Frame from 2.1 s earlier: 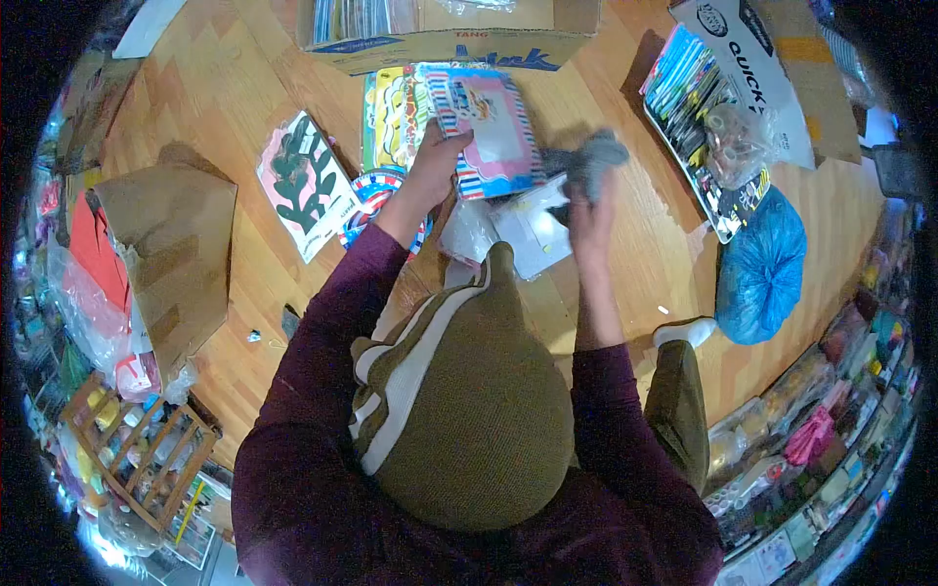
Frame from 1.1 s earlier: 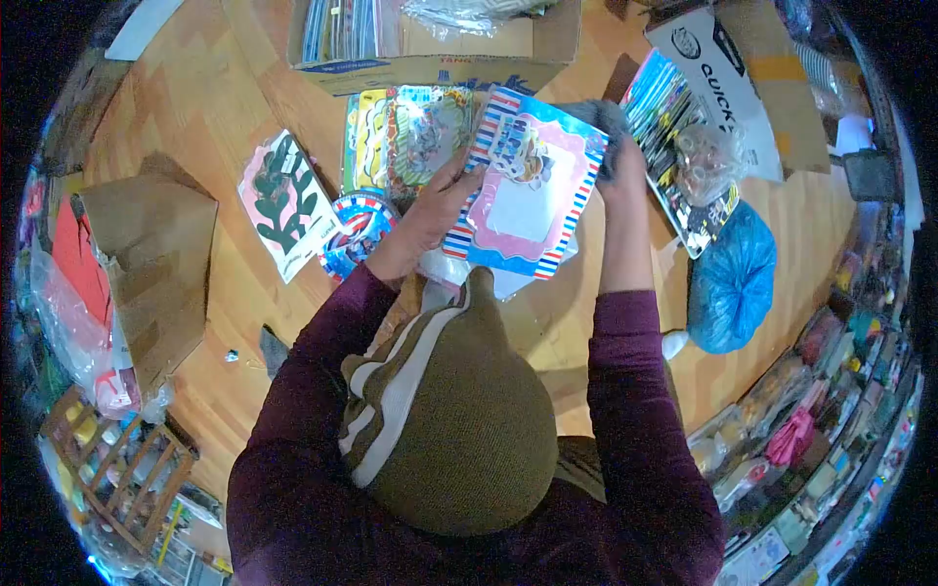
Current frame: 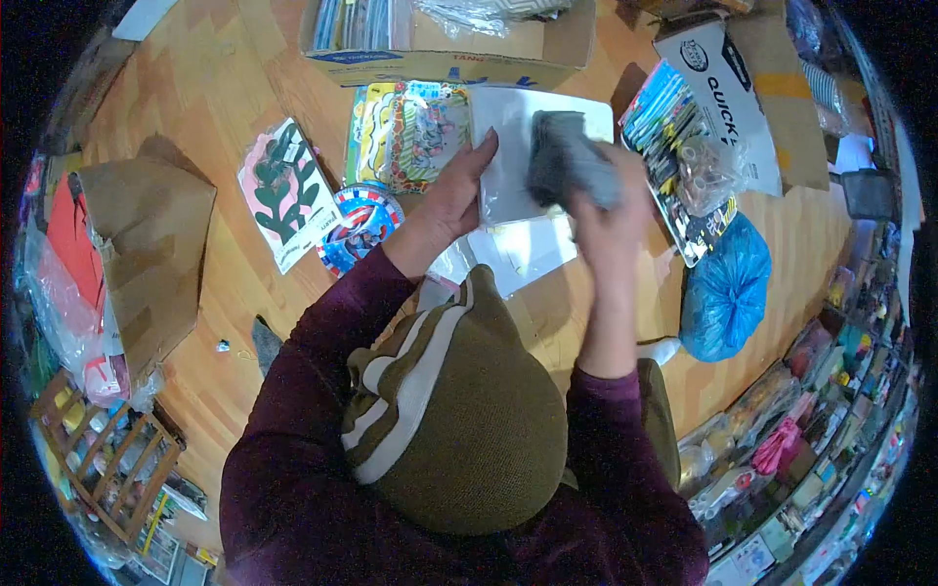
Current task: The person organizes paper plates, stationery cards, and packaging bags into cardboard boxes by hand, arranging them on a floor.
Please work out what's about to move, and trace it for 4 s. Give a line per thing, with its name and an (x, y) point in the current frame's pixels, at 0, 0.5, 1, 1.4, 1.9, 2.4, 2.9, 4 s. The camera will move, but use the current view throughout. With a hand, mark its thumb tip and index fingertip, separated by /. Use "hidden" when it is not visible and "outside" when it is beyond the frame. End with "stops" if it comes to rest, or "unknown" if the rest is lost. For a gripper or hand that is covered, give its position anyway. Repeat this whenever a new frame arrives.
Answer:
pink and blue plate pack with striped border: (539, 155) (543, 175) (554, 193) (542, 207) (527, 231) (534, 234) (544, 252) (529, 238)
gray wiping cloth: (569, 161) (608, 123) (620, 242) (620, 301) (590, 284) (554, 280) (555, 290) (586, 273)
left hand: (493, 134)/(515, 134) (517, 169)/(524, 153) (480, 166)/(499, 161) (531, 243)/(560, 235) (497, 286)/(518, 280) (499, 240)/(513, 217) (535, 276)/(566, 253) (422, 151)/(389, 129)
right hand: (576, 189)/(595, 144) (602, 138)/(620, 110) (640, 196)/(639, 189) (640, 296)/(629, 285) (604, 273)/(596, 271) (565, 265)/(560, 264) (567, 276)/(559, 271) (600, 273)/(598, 264)

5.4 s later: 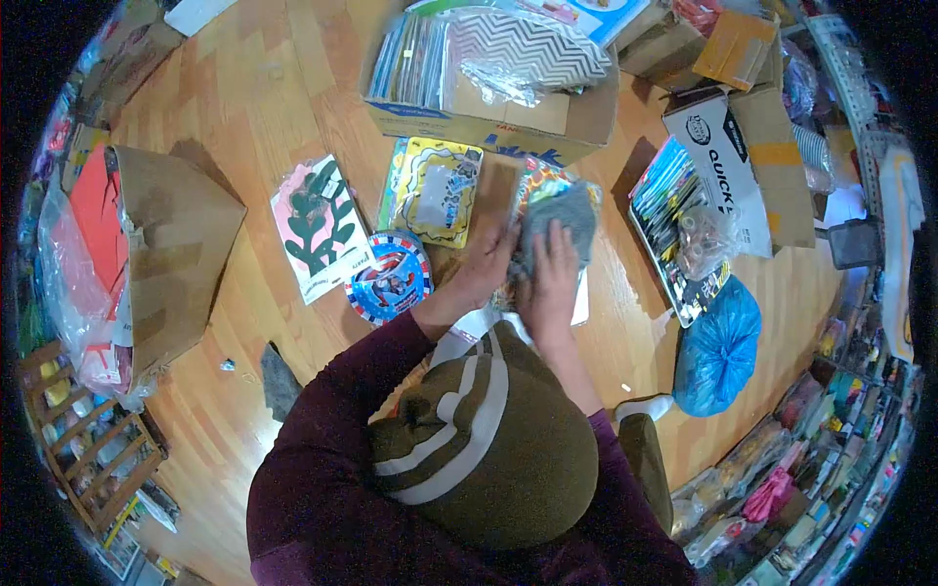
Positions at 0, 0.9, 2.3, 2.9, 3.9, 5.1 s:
gray wiping cloth: (557, 227) (567, 247) (627, 341) (571, 340) (575, 236) (677, 286)
plate pack with colorful floral border: (554, 205) (580, 236) (560, 260) (534, 301) stops
yellow birthday plate pack: (437, 192) (437, 192) (437, 192) (442, 196) (553, 226) (605, 243)
left hand: (517, 224)/(523, 212) (524, 184)/(568, 199) (517, 265)/(517, 243) (448, 212)/(416, 187) (556, 243)/(569, 228) (567, 214)/(564, 198)
right hand: (522, 276)/(534, 238) (559, 304)/(556, 268) (648, 335)/(646, 328) (585, 327)/(583, 324) (551, 296)/(572, 254) (634, 261)/(659, 238)

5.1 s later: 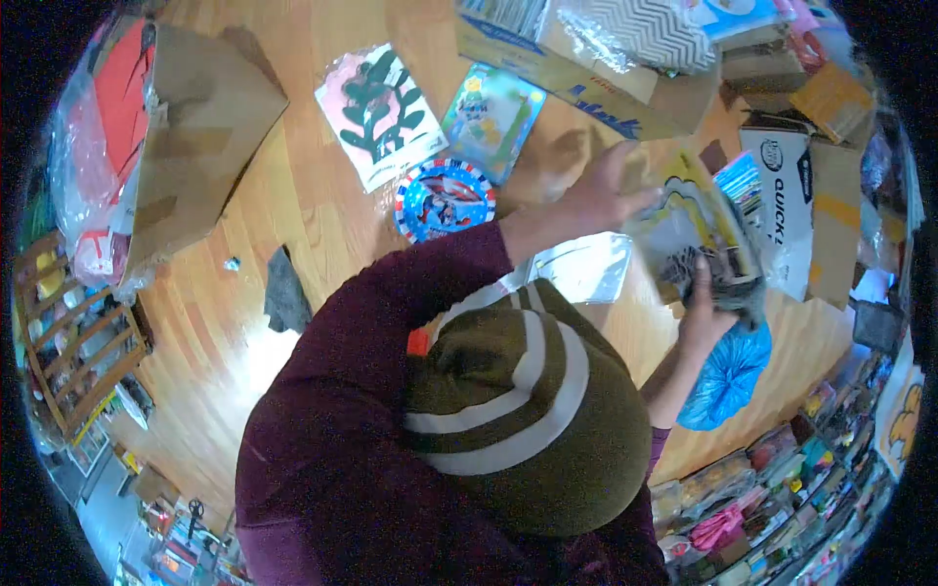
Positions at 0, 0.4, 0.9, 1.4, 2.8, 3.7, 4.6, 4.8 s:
gray wiping cloth: (733, 300) (635, 242) (696, 288) (639, 318) (647, 171) (699, 294) (674, 252) (660, 315)
yellow birthday plate pack: (695, 234) (665, 231) (635, 225) (599, 265) (602, 274) stops
blue and green birthday plate pack: (492, 122) (492, 122) (492, 122) (492, 122) (654, 189) (659, 207) (615, 189) (599, 174)
left hand: (655, 190)/(651, 173) (642, 193)/(668, 215) (597, 173)/(612, 188) (582, 257)/(579, 232) (628, 167)/(645, 166) (620, 145)/(648, 161) (589, 160)/(594, 155) (565, 116)/(580, 120)
right hand: (701, 261)/(729, 246) (594, 278)/(617, 234) (702, 299)/(702, 291) (645, 325)/(644, 321) (634, 187)/(661, 157) (725, 275)/(711, 244) (720, 270)/(715, 259) (677, 337)/(676, 340)

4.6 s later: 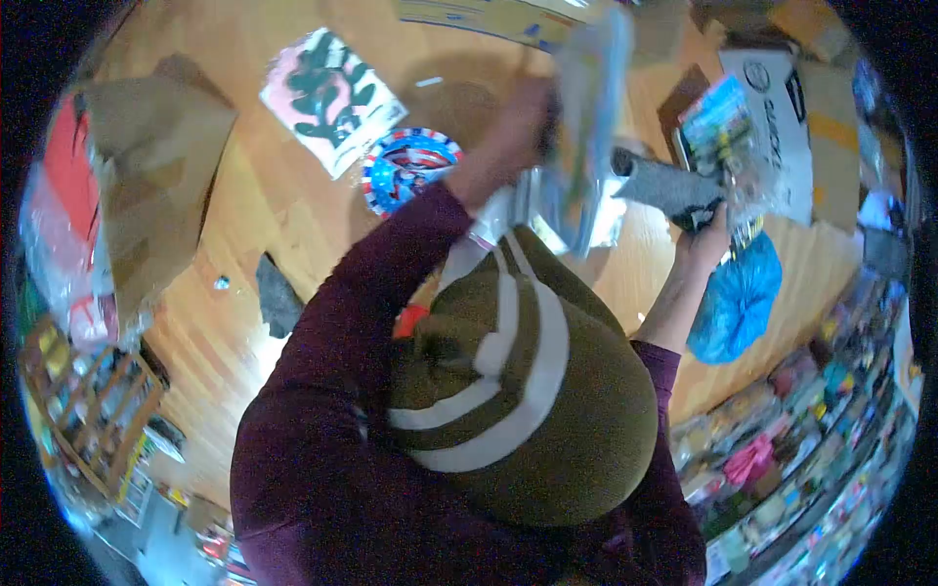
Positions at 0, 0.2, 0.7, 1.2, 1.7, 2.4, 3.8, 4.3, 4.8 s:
gray wiping cloth: (667, 188) (658, 254) (633, 285) (643, 262) stops
yellow birthday plate pack: (594, 217) (594, 217) (594, 217) (584, 212) (580, 206) (581, 213) hidden hidden (618, 202)
blue and green birthday plate pack: (589, 129) (565, 115) (687, 212) (667, 250) (655, 257) (680, 292) (597, 219) (637, 251) hidden
stack of wrapped square paper plates: (591, 221) (591, 221) (591, 221) (591, 221) (591, 221) (588, 220) (600, 219) (648, 235) (637, 218)
left hand: (556, 101)/(561, 95) (518, 59)/(537, 61) (667, 167)/(670, 155) (593, 201)/(601, 173) (569, 115)/(555, 101) (554, 198)/(556, 167) (579, 225)/(557, 178) (593, 257)/(601, 204) (583, 249)/(612, 203)
right hand: (719, 202)/(713, 190) (683, 275)/(683, 277) (701, 261)/(697, 240) (673, 280)/(673, 271) (663, 286)/(662, 278) (681, 311)/(681, 309) (576, 240)/(567, 236) (585, 257)/(579, 240) (622, 209)/(638, 215)

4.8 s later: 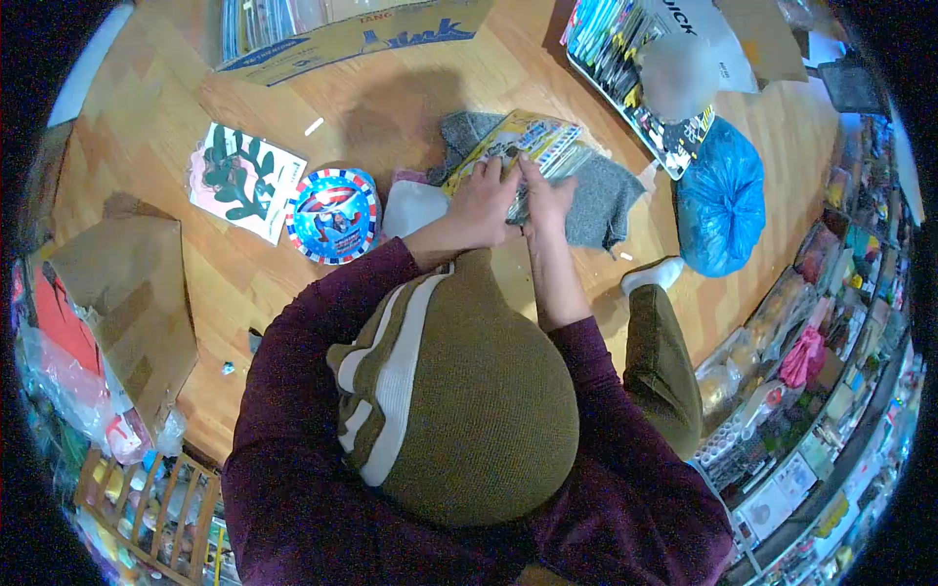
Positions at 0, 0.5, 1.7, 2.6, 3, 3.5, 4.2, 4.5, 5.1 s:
yellow birthday plate pack: (513, 154) (520, 169) (538, 154) (601, 135) outside outside outside outside outside
stack of wrapped square paper plates: (528, 161) (531, 170) (550, 153) (598, 140) (517, 6) outside outside outside outside
left hand: (506, 215)/(512, 157) (505, 197)/(498, 172) (250, 269)/(248, 274) (249, 259)/(240, 279) (237, 266)/(231, 289) stops
right hand: (527, 158)/(555, 156) (533, 182)/(569, 167) (543, 177)/(587, 150) (626, 162)/(640, 145) (576, 24)/(615, 7) outside outside outside outside

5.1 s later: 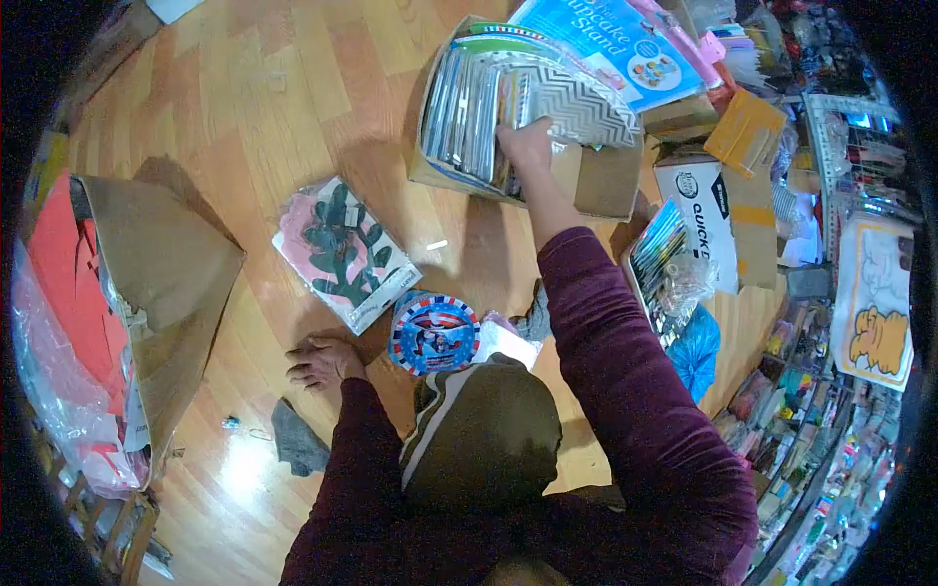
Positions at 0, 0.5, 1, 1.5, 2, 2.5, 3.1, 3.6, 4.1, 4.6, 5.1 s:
gray wiping cloth: (597, 369) (597, 369) (597, 369) (597, 369) (597, 369) (597, 369) (597, 369) (597, 369) (609, 353) (612, 356) (652, 377)
pink pack of white plates: (507, 343) (507, 343) (507, 343) (507, 343) (507, 343) (507, 343) (507, 341) (570, 340) (561, 304) (552, 284) (586, 302)
left hand: (309, 338)/(285, 357) (310, 339)/(285, 358) (309, 339)/(285, 358) (310, 338)/(288, 354) (311, 339)/(290, 359) (405, 342)/(388, 330) (413, 339)/(398, 324) (576, 344)/(579, 336) (578, 317)/(584, 306) (583, 324)/(589, 309) (591, 342)/(606, 331)
right hand: (504, 128)/(547, 124) (503, 94)/(532, 62) (507, 87)/(537, 68) (514, 126)/(526, 143) (560, 309)/(563, 301) (586, 414)/(585, 411) (580, 374)/(576, 366) (621, 386)/(625, 381) (600, 370)/(621, 359) (599, 351)/(610, 350) (628, 337)/(624, 326)

